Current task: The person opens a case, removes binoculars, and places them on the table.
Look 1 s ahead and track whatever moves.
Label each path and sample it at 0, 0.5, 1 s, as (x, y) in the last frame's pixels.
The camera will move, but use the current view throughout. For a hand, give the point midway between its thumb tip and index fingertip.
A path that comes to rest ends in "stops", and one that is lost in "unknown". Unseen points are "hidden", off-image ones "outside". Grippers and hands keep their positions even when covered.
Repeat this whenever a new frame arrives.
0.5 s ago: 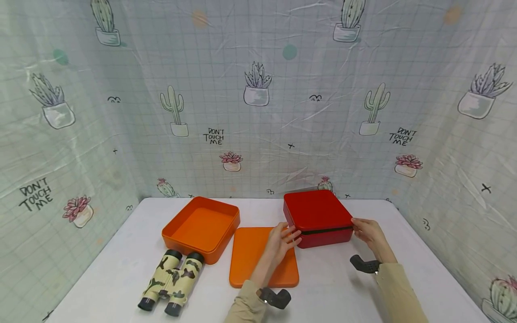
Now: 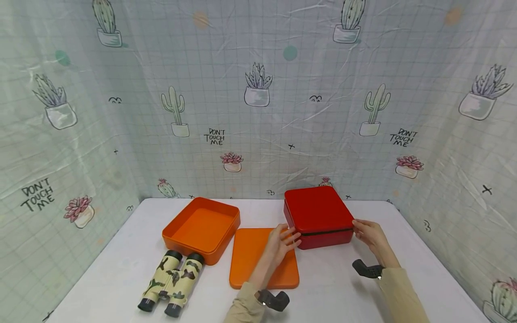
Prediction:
right hand: (353, 222) (354, 227) (357, 234)

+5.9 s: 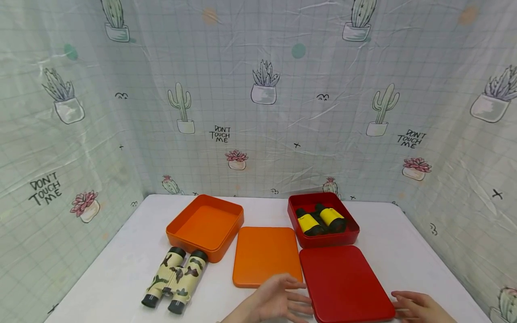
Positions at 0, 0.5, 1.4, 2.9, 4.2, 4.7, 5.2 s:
left hand: (301, 286) (299, 281) (293, 246) (309, 243) (308, 248) unknown
right hand: (392, 298) (390, 293) (373, 260) (345, 224) (313, 223) (313, 224) (318, 224)

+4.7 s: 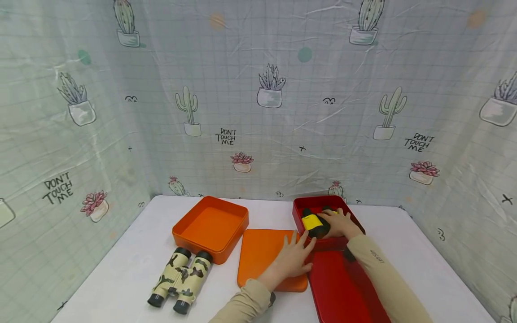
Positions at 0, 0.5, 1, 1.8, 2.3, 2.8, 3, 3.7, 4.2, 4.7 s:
yellow and black binoculars: (324, 222) (325, 223) (325, 223) (327, 214) (333, 208) (341, 214) (346, 218) (367, 237) (381, 251) (394, 265)
right hand: (318, 227) (323, 227) (322, 225) (325, 216) (332, 211) (340, 215) (343, 220) (364, 241) (379, 257) (391, 269)

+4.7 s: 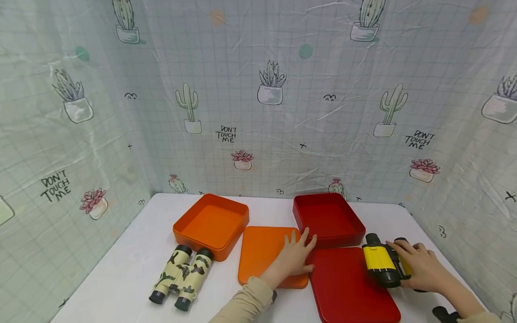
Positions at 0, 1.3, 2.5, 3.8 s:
yellow and black binoculars: (395, 262) (410, 270) stops
right hand: (392, 266) (410, 278) (407, 272) (395, 266)

